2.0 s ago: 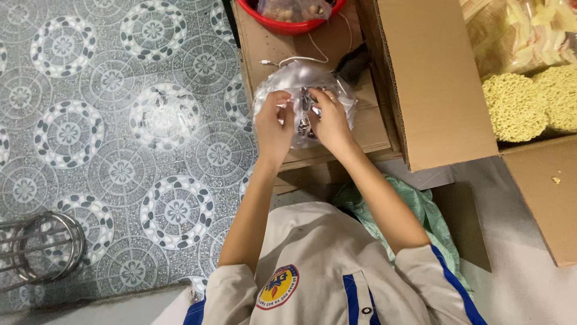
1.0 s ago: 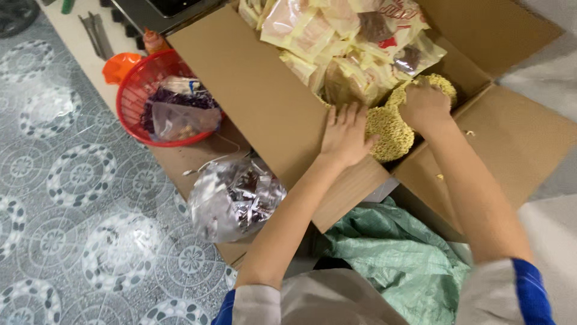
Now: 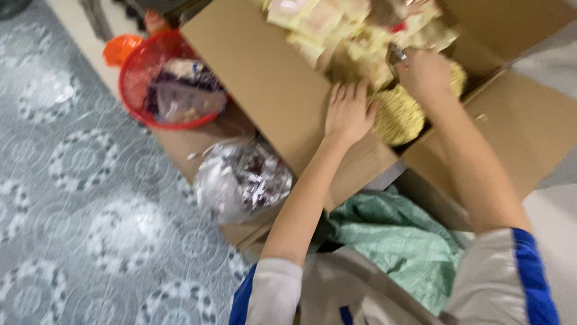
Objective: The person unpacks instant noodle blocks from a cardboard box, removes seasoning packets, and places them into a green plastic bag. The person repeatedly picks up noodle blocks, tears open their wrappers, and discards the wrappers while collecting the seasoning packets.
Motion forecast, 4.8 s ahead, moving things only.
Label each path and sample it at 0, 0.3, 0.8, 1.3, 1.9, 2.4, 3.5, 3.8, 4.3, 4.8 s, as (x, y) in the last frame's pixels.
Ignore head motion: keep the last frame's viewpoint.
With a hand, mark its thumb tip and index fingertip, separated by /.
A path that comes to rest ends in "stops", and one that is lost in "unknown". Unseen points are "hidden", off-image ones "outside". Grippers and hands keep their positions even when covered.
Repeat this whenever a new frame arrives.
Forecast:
clear plastic bag of silver sachets: (243, 179) (243, 179) (240, 171) (245, 171) (235, 182) (235, 182) (238, 171) (241, 170) (248, 170) (236, 167)
silver seasoning sachet: (398, 57) (351, 95) (253, 163) hidden hidden hidden hidden hidden hidden hidden
silver seasoning sachet: (386, 11) (386, 11) (386, 11) (386, 11) (386, 11) (378, 17) (256, 166) hidden hidden hidden
left hand: (375, 102)/(364, 80) (346, 120)/(345, 105) (233, 185)/(219, 184) (231, 155)/(223, 152) (355, 100)/(341, 86) (346, 98)/(341, 90) (251, 180)/(229, 182) (240, 189)/(234, 184) (235, 184)/(230, 178) (201, 167)/(197, 169)
right hand: (398, 65)/(408, 61) (360, 93)/(366, 90) (262, 171)/(260, 166) (265, 200)/(262, 192) (376, 76)/(384, 64) (369, 38)/(370, 21) (270, 184)/(264, 158) (257, 169)/(246, 165) (279, 155)/(280, 157) (269, 139)/(268, 139)

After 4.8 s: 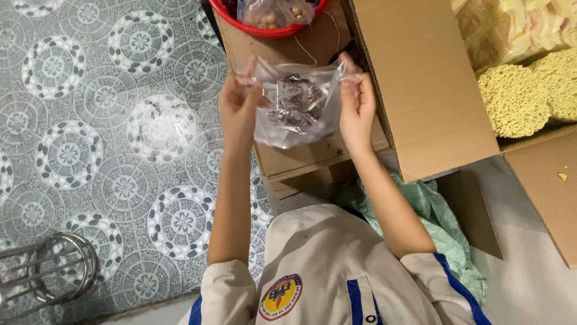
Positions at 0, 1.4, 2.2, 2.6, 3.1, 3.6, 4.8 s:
clear plastic bag of silver sachets: (296, 101) (282, 118) stops
yellow Jumbo noodle wrapper: (496, 36) (496, 36) (496, 36) (496, 36) (500, 24) (525, 20) (531, 28)
left hand: (260, 87)/(256, 87) (503, 118)/(515, 59) (501, 119)/(483, 83) (502, 115)/(484, 76) (489, 104)/(473, 76) (492, 38)/(510, 24) (511, 30)/(513, 27)
right hand: (344, 83)/(343, 82) (532, 94)/(576, 67) (531, 89)/(572, 76) (529, 88)/(572, 73) (489, 56)/(496, 47) (525, 42)/(524, 39) (530, 35)/(540, 19)

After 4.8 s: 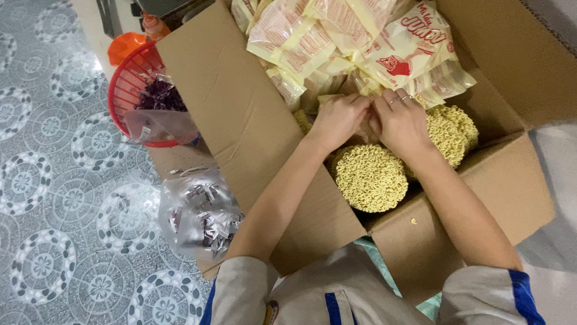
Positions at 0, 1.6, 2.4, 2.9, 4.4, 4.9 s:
yellow Jumbo noodle wrapper: (362, 117) (349, 92) (348, 112) (339, 122) (397, 4) (363, 15)
round dry noodle block: hidden hidden hidden hidden (464, 48) (444, 44)
left hand: (365, 108)/(366, 105) (319, 69)/(316, 66) (329, 81)/(330, 79) (333, 86)/(330, 84) outside unknown

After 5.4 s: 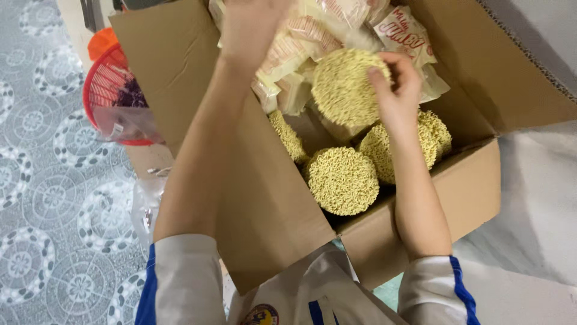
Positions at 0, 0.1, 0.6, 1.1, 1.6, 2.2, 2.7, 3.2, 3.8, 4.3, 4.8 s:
yellow Jumbo noodle wrapper: (309, 29) (303, 31) (288, 55) (268, 59) (259, 62) (271, 48) (254, 12) (262, 19) outside (244, 34) (244, 34)
round dry noodle block: (350, 87) (331, 101) (307, 116) (314, 114) (306, 128) (303, 134) (312, 132) stops
yellow Jumbo noodle wrapper: (342, 107) (342, 107) (342, 107) (342, 107) (342, 107) (342, 107) (346, 104) (346, 107) (347, 103) (362, 103) (347, 115)
right hand: (371, 72)/(374, 62) (346, 85)/(349, 74) (302, 125)/(314, 106) (321, 119)/(332, 117) (299, 125)/(311, 106) (299, 135)/(307, 110) (352, 91)/(358, 82) (365, 123)/(370, 114) (365, 113)/(367, 112) (369, 87)/(371, 87) (360, 92)/(359, 83)

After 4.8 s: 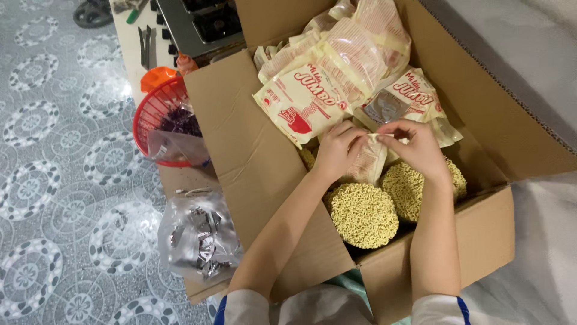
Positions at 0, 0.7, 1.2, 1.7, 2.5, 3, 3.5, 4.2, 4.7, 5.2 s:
yellow Jumbo noodle wrapper: (366, 158) (363, 159) (369, 151) (344, 134) (350, 149) (358, 147) (394, 105) (394, 65) (351, 38) (312, 49)
round dry noodle block: hidden hidden hidden hidden hidden hidden hidden (448, 95) (443, 95) (423, 93)
left hand: (364, 140)/(363, 135) (362, 141)/(364, 133) (352, 133)/(351, 129) (300, 112)/(302, 113) (334, 122)/(336, 122) (338, 123)/(336, 113) (359, 128)/(350, 117) (390, 69)/(364, 56) (321, 21)/(315, 35) (346, 99)/(337, 99)
right hand: (380, 139)/(379, 131) (373, 138)/(375, 142) (398, 123)/(389, 120) (500, 126)/(496, 125) (364, 153)/(365, 141) (382, 153)/(376, 131) (413, 118)/(412, 115) (461, 109)/(483, 100) (456, 111)/(476, 100) (441, 107)/(460, 93)

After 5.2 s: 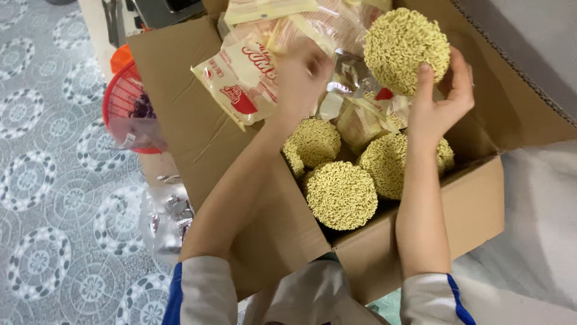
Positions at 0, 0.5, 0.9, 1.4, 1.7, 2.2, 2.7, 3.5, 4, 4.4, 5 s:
round dry noodle block: (316, 142) (320, 143) (315, 141) (305, 141) (305, 145) (300, 146) (306, 157) (307, 157) (305, 156) (305, 163) (306, 162)
round dry noodle block: (406, 51) (376, 72) (376, 78) (325, 123) (320, 125) (318, 127) (319, 146) (321, 148) (317, 152) stops
left hand: (322, 65)/(313, 65) (320, 144)/(339, 126) (322, 145)/(332, 126) (305, 153)/(315, 133) (293, 150)/(307, 138) (311, 157)/(290, 116) (313, 125)/(299, 115) (315, 128)/(302, 123) (312, 128)/(304, 121) (311, 133)/(300, 125) (311, 131)/(301, 125)
right hand: (425, 67)/(446, 48) (395, 73)/(410, 55) (392, 74)/(405, 58) (325, 122)/(329, 106) (316, 123)/(326, 113) (316, 126)/(329, 127) (318, 144)/(320, 137) (323, 135)/(322, 131) (314, 185)/(314, 182) outside (391, 134)/(382, 137)

